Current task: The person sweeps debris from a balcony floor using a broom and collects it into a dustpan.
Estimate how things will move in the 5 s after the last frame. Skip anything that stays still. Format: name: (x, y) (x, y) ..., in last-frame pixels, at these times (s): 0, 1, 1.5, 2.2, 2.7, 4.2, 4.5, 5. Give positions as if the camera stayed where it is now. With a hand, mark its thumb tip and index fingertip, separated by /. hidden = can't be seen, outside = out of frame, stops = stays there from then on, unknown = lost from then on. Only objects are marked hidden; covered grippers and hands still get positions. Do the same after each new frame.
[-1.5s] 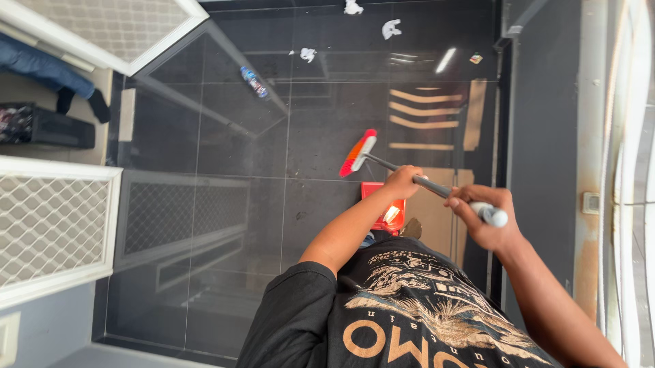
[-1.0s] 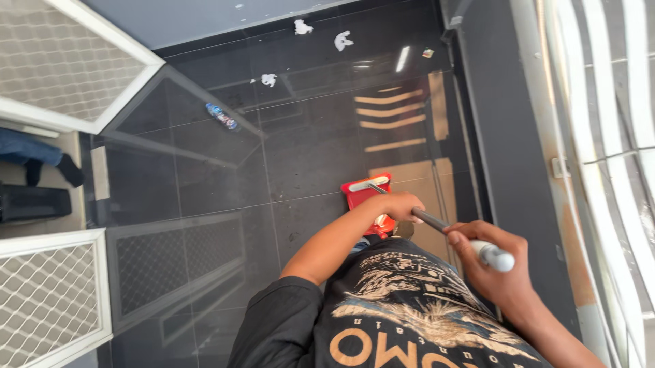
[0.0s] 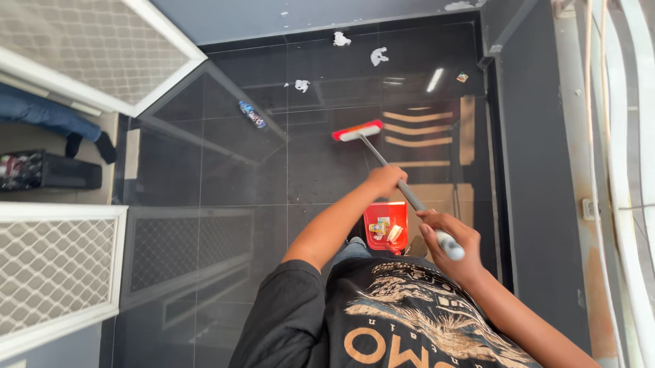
red broom with grey handle: (381, 160) (337, 180) (371, 151) (392, 160) (386, 157) (417, 174) (404, 173) (444, 172)
left hand: (399, 187)/(401, 184) (377, 221)/(376, 220) (390, 197)/(384, 190) (366, 210)/(356, 203) (358, 224)/(349, 212) (416, 262)/(413, 257) (437, 241)/(422, 239) (419, 247)/(404, 243)
right hand: (422, 224)/(423, 225) (377, 245)/(376, 251) (335, 217)/(346, 211) (385, 166)/(379, 172) (369, 173)/(370, 177) (398, 189)/(398, 192) (388, 188)/(394, 191) (419, 179)/(420, 183)

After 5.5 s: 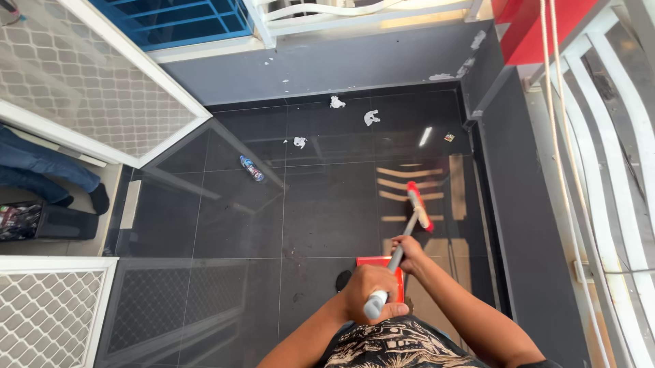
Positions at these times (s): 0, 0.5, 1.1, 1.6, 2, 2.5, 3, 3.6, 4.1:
red broom with grey handle: (408, 231) (422, 232) (432, 215) (375, 219) (394, 199) (407, 216) (410, 232) (408, 232) (419, 253)
left hand: (405, 311)/(386, 304) (405, 288)/(393, 288) (406, 283)/(394, 281) (384, 284)/(367, 280) (371, 287)/(354, 276) (388, 282)/(376, 276) (449, 297)/(427, 293) (460, 267)/(444, 256) (424, 268)/(425, 255)
right hand: (391, 234)/(393, 237) (402, 237)/(404, 241) (416, 219)/(418, 225) (366, 227)/(369, 233) (390, 215)/(392, 217) (399, 230)/(400, 231) (399, 239)/(403, 242) (433, 260)/(428, 237) (421, 264)/(428, 271)

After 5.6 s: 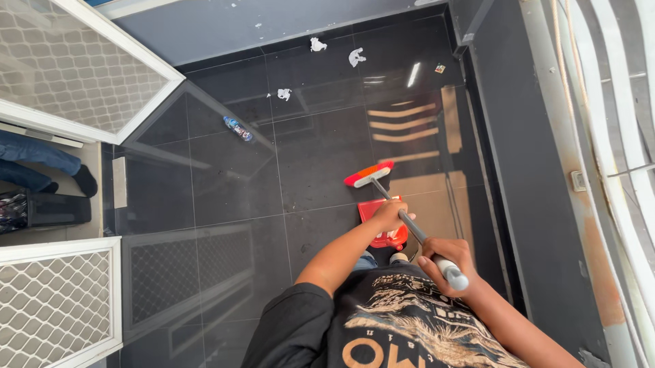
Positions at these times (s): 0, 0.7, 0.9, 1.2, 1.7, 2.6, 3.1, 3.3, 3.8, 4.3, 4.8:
red broom with grey handle: (386, 194) (409, 180) (455, 220) (428, 198) (408, 221) (412, 152) (403, 152) (391, 160) (357, 179) (287, 174) (293, 167)
red plastic dustpan: (383, 223) (383, 223) (383, 223) (383, 223) (383, 223) (383, 223) (383, 223) (383, 223) (383, 223) (249, 209) (240, 200)
left hand: (416, 217)/(402, 217) (436, 196)/(425, 194) (440, 220)/(435, 217) (428, 199)/(424, 197) (406, 225)/(401, 222) (431, 181)/(422, 176) (420, 167)/(418, 161) (411, 181)/(412, 174) (360, 215)/(345, 192) (291, 228)/(288, 227) (274, 227)/(273, 227)
right hand: (420, 260)/(429, 265) (471, 227)/(481, 233) (503, 240)/(512, 252) (462, 244)/(474, 256) (443, 259)/(447, 271) (417, 220)/(430, 216) (441, 185)/(421, 169) (420, 186)/(414, 174) (357, 202)/(359, 209) (297, 191)/(297, 197) (304, 193)/(306, 192)

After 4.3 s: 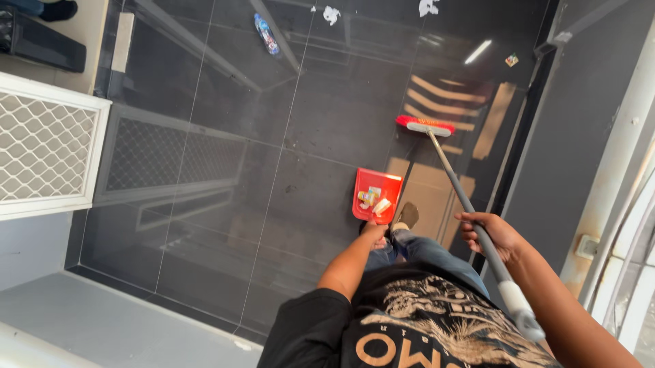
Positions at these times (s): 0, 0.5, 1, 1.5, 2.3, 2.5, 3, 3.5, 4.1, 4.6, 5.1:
red broom with grey handle: (457, 187) (462, 179) (497, 176) (507, 176) (463, 188) (460, 191) (462, 194) (487, 162) (512, 115) (502, 103) (463, 101)
red plastic dustpan: (376, 196) (372, 184) (414, 188) (377, 170) (346, 167) (343, 173) (344, 179) (370, 176) stops
left hand: (390, 222)/(383, 218) (375, 215)/(373, 215) (399, 225)/(398, 227) (371, 206)/(371, 208) (352, 196)/(350, 193) (349, 202)/(348, 201) (350, 200)/(344, 194) (500, 247)/(475, 237) (517, 158)/(498, 159) (497, 168)/(478, 157) (438, 160)/(424, 146)
right hand: (466, 213)/(458, 217) (471, 216)/(464, 212) (498, 198)/(489, 192) (502, 195)/(497, 188) (463, 213)/(457, 207) (461, 213)/(455, 207) (461, 212)/(456, 207) (466, 165)/(466, 171) (481, 123)/(480, 124) (470, 116)/(473, 118) (430, 118)/(433, 121)

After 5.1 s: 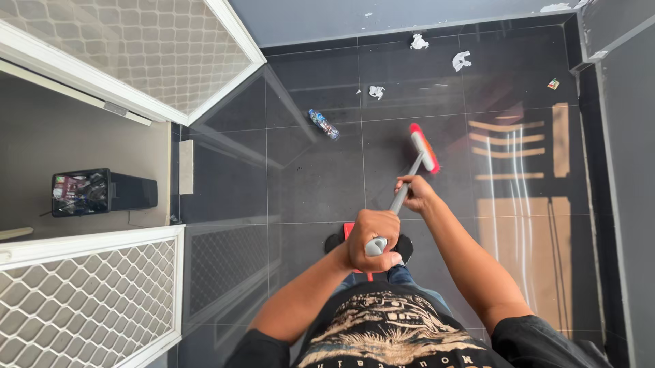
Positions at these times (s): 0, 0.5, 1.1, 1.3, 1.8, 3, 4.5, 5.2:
red broom with grey handle: (412, 172) (414, 171) (421, 178) (436, 186) (410, 188) (397, 170) (411, 186) (406, 204)
left hand: (391, 260)/(377, 248) (390, 235)/(385, 231) (379, 278)/(373, 263) (390, 259)/(383, 247) (380, 291)/(373, 273) (408, 264)/(394, 260) (435, 220)/(425, 219) (432, 234)/(417, 228)
right hand: (398, 178)/(401, 180) (399, 174)/(402, 174) (409, 178)/(411, 185) (418, 185)/(420, 189) (391, 193)/(393, 196) (388, 173)/(387, 177) (431, 258)/(433, 260) (429, 257)/(431, 259)

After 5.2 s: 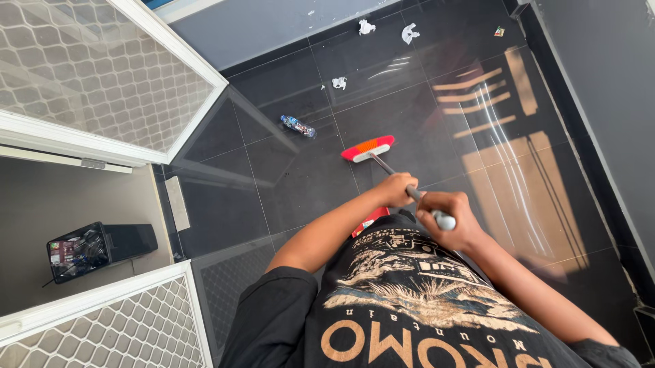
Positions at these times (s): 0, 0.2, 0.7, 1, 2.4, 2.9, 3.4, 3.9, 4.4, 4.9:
red broom with grey handle: (390, 172) (392, 166) (380, 142) (401, 173) (436, 149) (438, 182) (459, 157) (442, 171) (423, 158) (447, 152)
left hand: (425, 194)/(410, 193) (415, 193)/(415, 189) (402, 166)/(397, 163) (425, 208)/(420, 203) (443, 188)/(442, 184) (442, 226)/(443, 220) (451, 199)/(452, 193) (423, 217)/(431, 214) (422, 167)/(412, 168) (419, 193)/(413, 194)
right hand: (422, 212)/(424, 214) (427, 217)/(429, 220) (409, 188)/(414, 189) (439, 235)/(449, 237) (465, 214)/(468, 219) (466, 247)/(469, 251) (469, 210)/(470, 217) (416, 247)/(427, 219) (411, 175)/(411, 157) (418, 167)/(423, 169)

